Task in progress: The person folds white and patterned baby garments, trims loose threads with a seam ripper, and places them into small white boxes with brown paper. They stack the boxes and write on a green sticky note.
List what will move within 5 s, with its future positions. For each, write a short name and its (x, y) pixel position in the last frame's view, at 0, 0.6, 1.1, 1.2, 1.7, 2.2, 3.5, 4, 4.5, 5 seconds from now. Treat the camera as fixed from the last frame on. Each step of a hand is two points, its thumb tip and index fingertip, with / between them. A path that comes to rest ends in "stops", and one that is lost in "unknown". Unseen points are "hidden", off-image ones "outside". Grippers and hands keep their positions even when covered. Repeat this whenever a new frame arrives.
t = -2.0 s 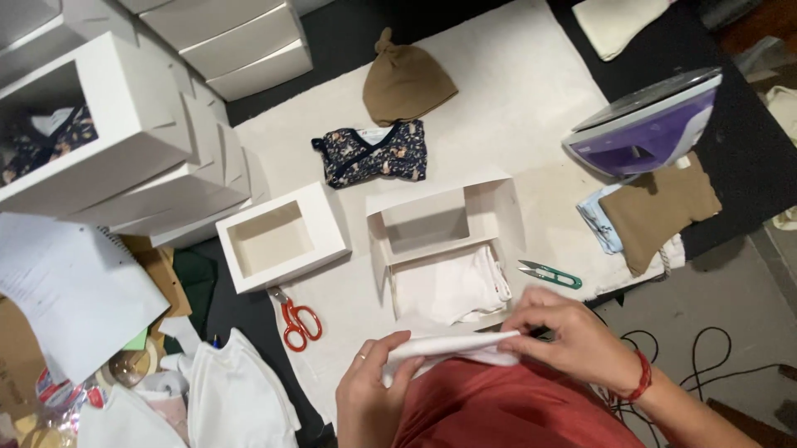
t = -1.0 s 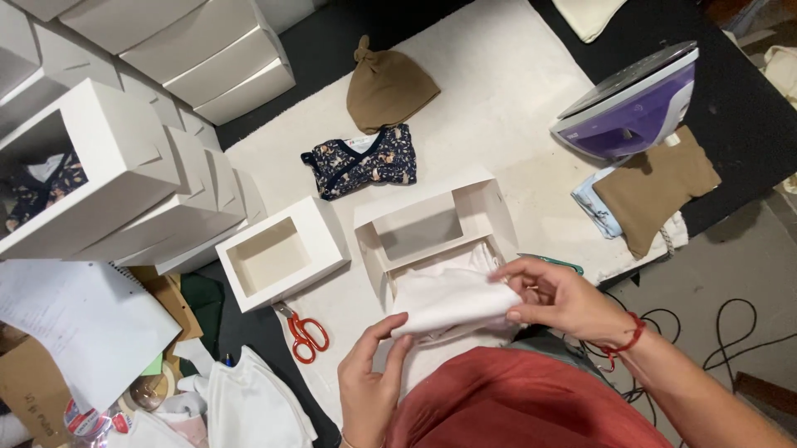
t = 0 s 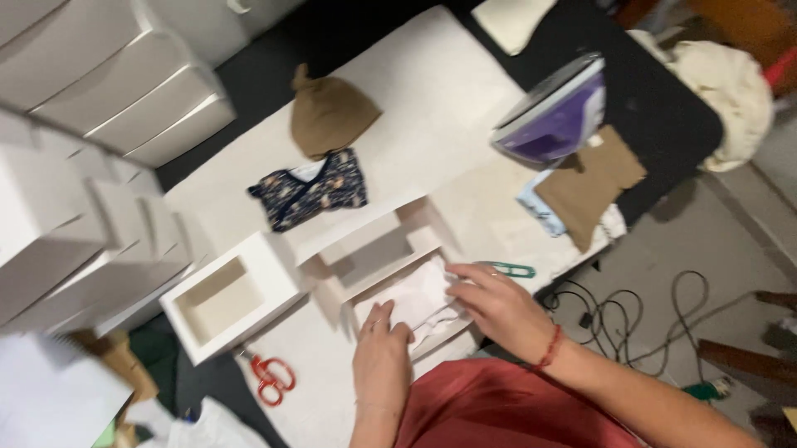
white baby garment: (421, 302) (390, 312) (390, 312) (390, 312) (390, 312) hidden hidden hidden hidden hidden
light blue patterned baby garment: (538, 204) (554, 182) (462, 298) (452, 320) (398, 351) (404, 326) (414, 315) (383, 336) (377, 330) (302, 337)
brown folded baby pants: (589, 187) (612, 164) (479, 279) stops
white window box: (389, 276) (389, 276) (389, 276) (389, 276) (389, 276) (389, 276) (396, 284) (396, 333) (385, 332) (306, 333)
left hand: (390, 352)/(408, 344) (444, 354)/(452, 336) (460, 321)/(453, 293) (434, 339)/(430, 315) (354, 357)/(364, 328) (329, 351)/(353, 332) (335, 311)/(308, 261) (349, 396)/(347, 371) (353, 379)/(346, 364) (271, 406)/(251, 365)
right hand: (458, 303)/(447, 292) (573, 197)/(568, 192) (483, 342)/(476, 327) (508, 307)/(508, 274) (441, 331)/(419, 297) (442, 288)/(431, 259) (455, 250)/(436, 184) (479, 310)/(433, 320) (452, 317)/(429, 290) (379, 329)/(364, 267)

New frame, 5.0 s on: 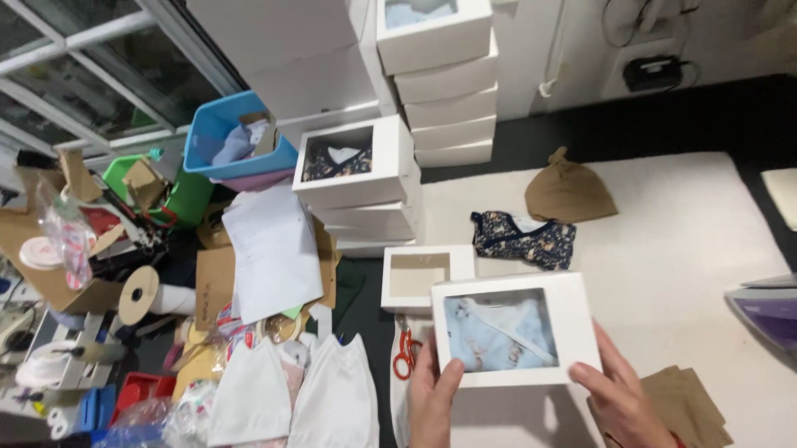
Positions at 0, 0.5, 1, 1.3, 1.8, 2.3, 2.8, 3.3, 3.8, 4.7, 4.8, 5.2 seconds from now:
light blue patterned baby garment: (499, 332) (510, 333) (517, 333) outside hidden hidden hidden hidden hidden hidden hidden hidden
white window box: (514, 330) (522, 330) (527, 330) outside hidden hidden hidden hidden hidden hidden hidden hidden
white window box: (426, 274) (426, 274) (426, 274) (426, 274) (426, 274) (426, 274) (438, 278) (535, 359) (546, 380) (557, 379) (542, 377) (535, 400)

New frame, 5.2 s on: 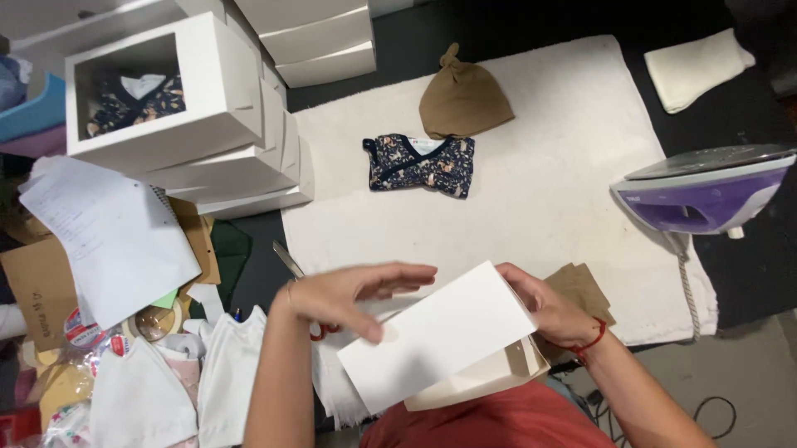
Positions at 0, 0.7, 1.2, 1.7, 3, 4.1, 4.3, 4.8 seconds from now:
brown folded baby pants: (578, 294) (578, 294) (578, 294) (550, 321) (424, 310) (422, 292) stops
white window box: (442, 339) (425, 313) (422, 310) (418, 279) (417, 276) (416, 268) stops
brown knotted baby hat: (463, 98) (463, 98) (463, 98) (463, 98) (463, 98) (460, 101) (541, 153) (466, 323)
left hand: (377, 348)/(431, 267) (359, 298)/(401, 307) (388, 348)/(385, 299) (400, 311)/(358, 276) (381, 316)/(367, 320) unknown
right hand: (503, 328)/(481, 279) (490, 345)/(465, 292) (521, 295)/(516, 264) (559, 317)/(577, 295) (470, 294)/(452, 272) (479, 85)/(484, 86) (549, 147)/(569, 108) (519, 342)/(501, 316)

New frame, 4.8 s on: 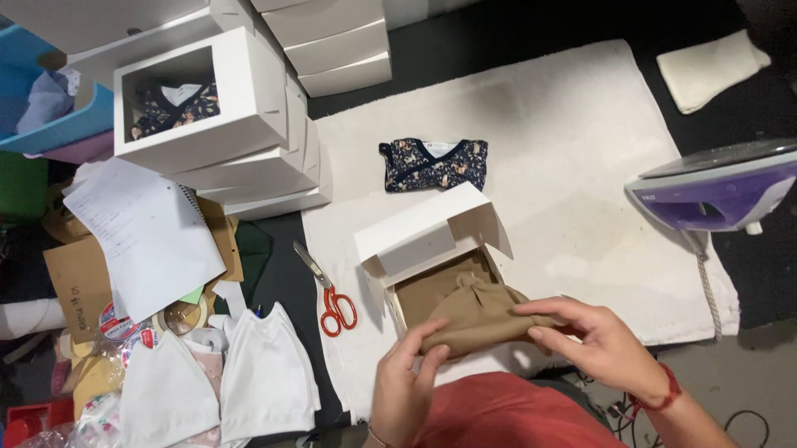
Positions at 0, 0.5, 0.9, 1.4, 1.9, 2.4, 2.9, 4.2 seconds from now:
brown knotted baby hat: (482, 319) (469, 325) (452, 301) (446, 297) (444, 293) (444, 293) hidden hidden
navy floral baby garment: (433, 164) (433, 164) (433, 164) (433, 164) (430, 165) (643, 234) (457, 305) (451, 299)
left hand: (444, 350)/(442, 317) (431, 350)/(427, 333) (418, 314)/(414, 287) (408, 338)/(410, 286) (500, 357)/(481, 292) (447, 347)/(453, 332) (425, 312)/(414, 340) (414, 349)/(366, 337)
right hand: (534, 333)/(516, 308) (517, 332)/(501, 316) (472, 280)/(476, 274) (480, 294)/(471, 263) (458, 164)/(481, 167) (684, 249)/(666, 243) (494, 295)/(491, 287) (513, 278)/(526, 239)

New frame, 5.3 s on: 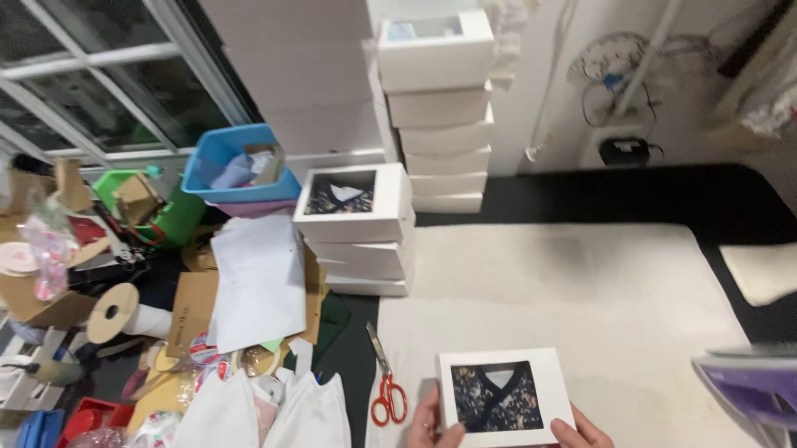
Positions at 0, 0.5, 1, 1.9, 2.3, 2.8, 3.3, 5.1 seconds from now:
white window box: (504, 396) (347, 175) stops
navy floral baby garment: (494, 396) (330, 163) stops
blue pen: hidden hidden hidden (446, 392) (410, 398) (435, 425) (489, 436) (521, 379)
green sticky note: (275, 339) (275, 339) (275, 339) (275, 339) (272, 336) (270, 332) (337, 402) (497, 402)
left hand: (461, 426)/(441, 386) outside/(454, 438) (369, 403)/(364, 400) (450, 428)/(456, 439) (253, 326)/(247, 315) (259, 338)/(269, 332) (323, 430)/(323, 430) (395, 357)/(396, 348)
right hand: (555, 421)/(553, 399) (383, 181)/(387, 183) (477, 426)/(470, 422) (454, 432)/(447, 397) (398, 381)/(396, 399) (421, 404)/(421, 419) (479, 413)/(476, 431) (504, 400)/(504, 376)

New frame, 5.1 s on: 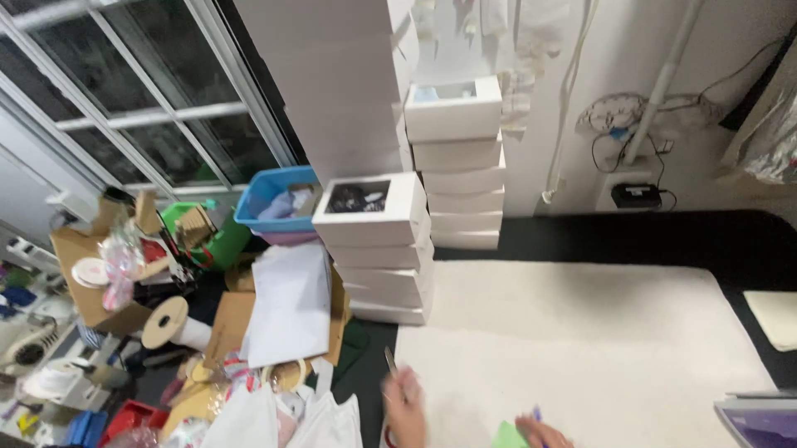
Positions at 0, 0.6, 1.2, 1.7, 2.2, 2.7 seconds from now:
white window box: (367, 209) (371, 209) (510, 187) (487, 184) (466, 158) (464, 167)
navy floral baby garment: (357, 197) (360, 199) (499, 177) (476, 174) (457, 149) (455, 156)
blue pen: (537, 416) (437, 275) (532, 262) (518, 245) (516, 192) (574, 417)
stack of white window boxes: (384, 281) (389, 276) (475, 255) (464, 244) (460, 224) (459, 238)
left hand: (411, 382)/(412, 373) (348, 269)/(362, 272) (431, 245)/(440, 244) (421, 242)/(423, 244) (455, 239)/(420, 229) (488, 411)/(482, 386)
right hand: (517, 432)/(518, 409) (434, 262)/(430, 262) (530, 265)/(531, 255) (518, 238)/(512, 236) (513, 176)/(526, 160) (544, 401)/(540, 390)

